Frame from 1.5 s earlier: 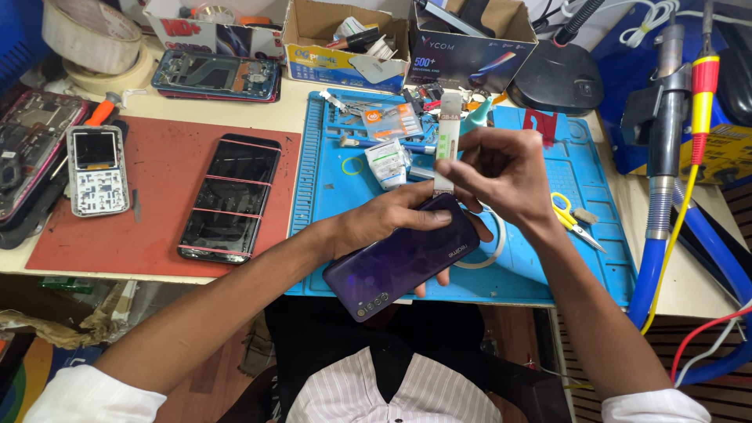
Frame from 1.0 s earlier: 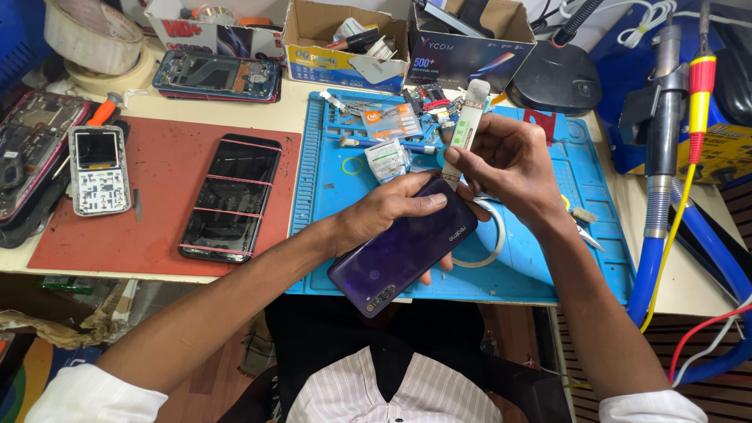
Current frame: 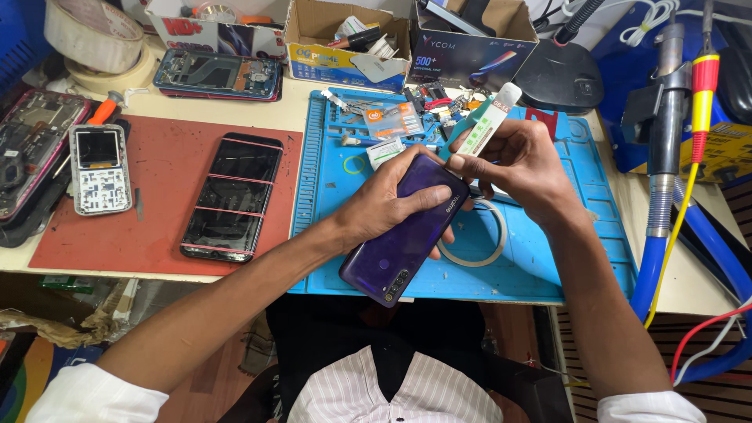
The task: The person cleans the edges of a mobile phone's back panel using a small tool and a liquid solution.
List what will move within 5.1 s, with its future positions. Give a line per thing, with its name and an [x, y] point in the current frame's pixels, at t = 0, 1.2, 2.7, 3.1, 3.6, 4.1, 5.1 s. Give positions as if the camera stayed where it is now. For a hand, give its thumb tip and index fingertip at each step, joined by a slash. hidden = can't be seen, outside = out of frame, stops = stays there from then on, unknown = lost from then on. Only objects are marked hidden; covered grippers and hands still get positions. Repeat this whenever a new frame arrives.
purple smartphone: [404, 229] [399, 205] [392, 190] [388, 188] [383, 180] [394, 175] [364, 151]
flat metal pry tool with white label: [484, 128] [492, 121] [478, 151] [474, 152] [468, 159] [480, 156] [435, 108]
left hand: [448, 190]/[445, 176] [429, 165]/[426, 138] [408, 138]/[399, 118] [402, 135]/[393, 114] [392, 127]/[384, 106] [419, 164]/[423, 140] [378, 121]/[369, 95]
right hand: [454, 162]/[457, 151] [454, 143]/[458, 134] [436, 158]/[444, 148] [433, 162]/[442, 150] [425, 176]/[430, 164] [433, 174]/[440, 166] [452, 157]/[468, 118]

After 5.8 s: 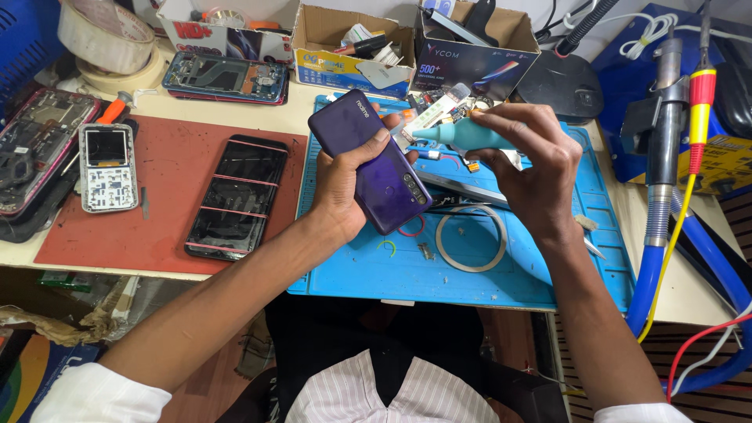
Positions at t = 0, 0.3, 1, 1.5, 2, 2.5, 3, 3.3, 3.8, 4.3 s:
purple smartphone: [370, 161] [372, 162] [374, 162] [375, 161] [379, 162] [378, 162] [378, 162] [373, 159] [389, 170] [414, 162]
flat metal pry tool with white label: [432, 114] [438, 117] [437, 117] [439, 108] [449, 110] [448, 114] [451, 115] [445, 113] [474, 130] [515, 122]
teal squeeze bottle: [468, 135] [464, 141] [461, 141] [517, 99] [549, 113] [551, 139] [561, 144] stops
left hand: [387, 134]/[379, 117] [390, 137]/[386, 117] [388, 136]/[382, 114] [386, 130]/[379, 108] [392, 134]/[386, 111] [395, 135]/[387, 112] [394, 137]/[388, 110] [386, 134]/[384, 107] [411, 147]/[410, 116] [437, 139]/[435, 110]
right hand: [463, 155]/[476, 115] [460, 158]/[460, 123] [468, 153]/[463, 124] [512, 117]/[530, 85] [531, 123]/[557, 100] [534, 139]/[552, 117] [546, 96]/[561, 107] [441, 128]/[448, 138] [439, 140]/[436, 143] [452, 132]/[456, 138]

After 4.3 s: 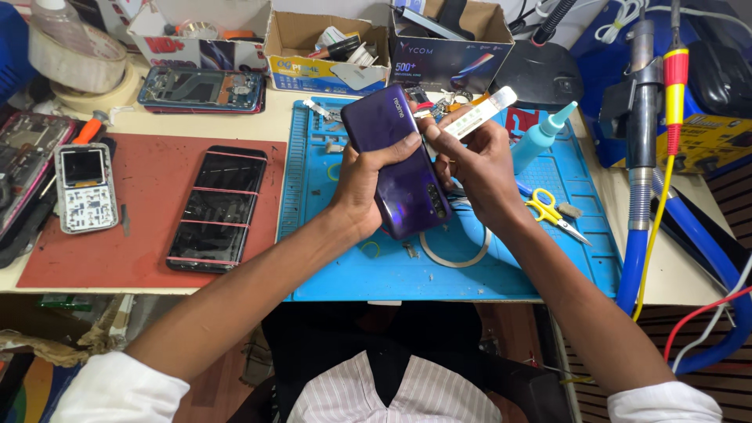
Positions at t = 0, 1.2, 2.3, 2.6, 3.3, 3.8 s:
purple smartphone: [395, 162] [373, 156] [354, 128] [361, 115] [413, 181] [378, 147]
flat metal pry tool with white label: [472, 119] [446, 137] [434, 157] [434, 157] [434, 157] hidden
left hand: [415, 137]/[412, 109] [396, 135]/[389, 103] [361, 104]/[353, 70] [295, 90]/[352, 51] [389, 114]/[453, 148] [331, 105]/[347, 73]
right hand: [430, 129]/[436, 134] [421, 169]/[422, 165] [446, 134]/[443, 118] [411, 166]/[403, 149] [440, 131]/[444, 108] [374, 205]/[384, 131]

